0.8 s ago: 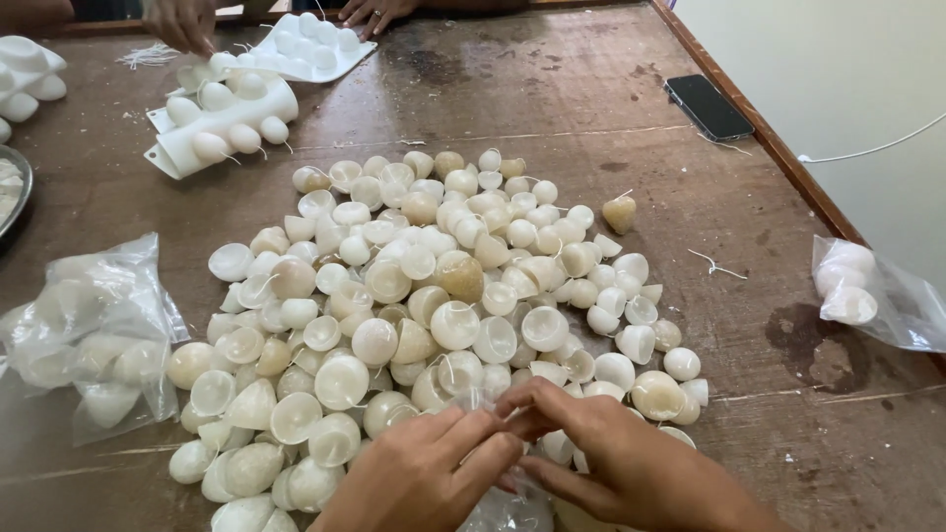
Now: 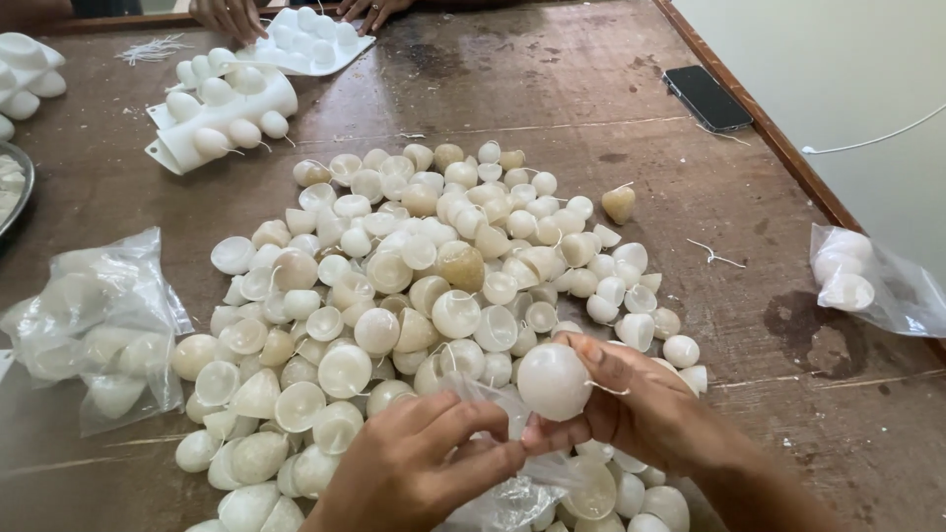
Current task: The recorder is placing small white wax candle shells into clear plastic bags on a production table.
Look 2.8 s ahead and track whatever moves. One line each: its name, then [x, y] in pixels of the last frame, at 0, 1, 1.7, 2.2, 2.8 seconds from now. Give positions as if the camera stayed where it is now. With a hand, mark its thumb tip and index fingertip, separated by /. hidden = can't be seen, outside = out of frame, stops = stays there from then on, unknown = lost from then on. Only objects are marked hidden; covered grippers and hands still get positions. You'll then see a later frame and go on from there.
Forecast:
clear plastic bag: [503, 470] [510, 488] [499, 491] [486, 511] [503, 514]
large white wax shell with wick: [554, 380] [519, 494] [520, 488] hidden hidden
left hand: [501, 460]/[508, 453] [520, 468]/[511, 417] [482, 444]/[494, 420] [489, 464]/[495, 451] outside/[471, 531]
right hand: [596, 345]/[529, 361] [610, 376]/[583, 386] [555, 351]/[535, 339] [518, 458]/[492, 464] outside

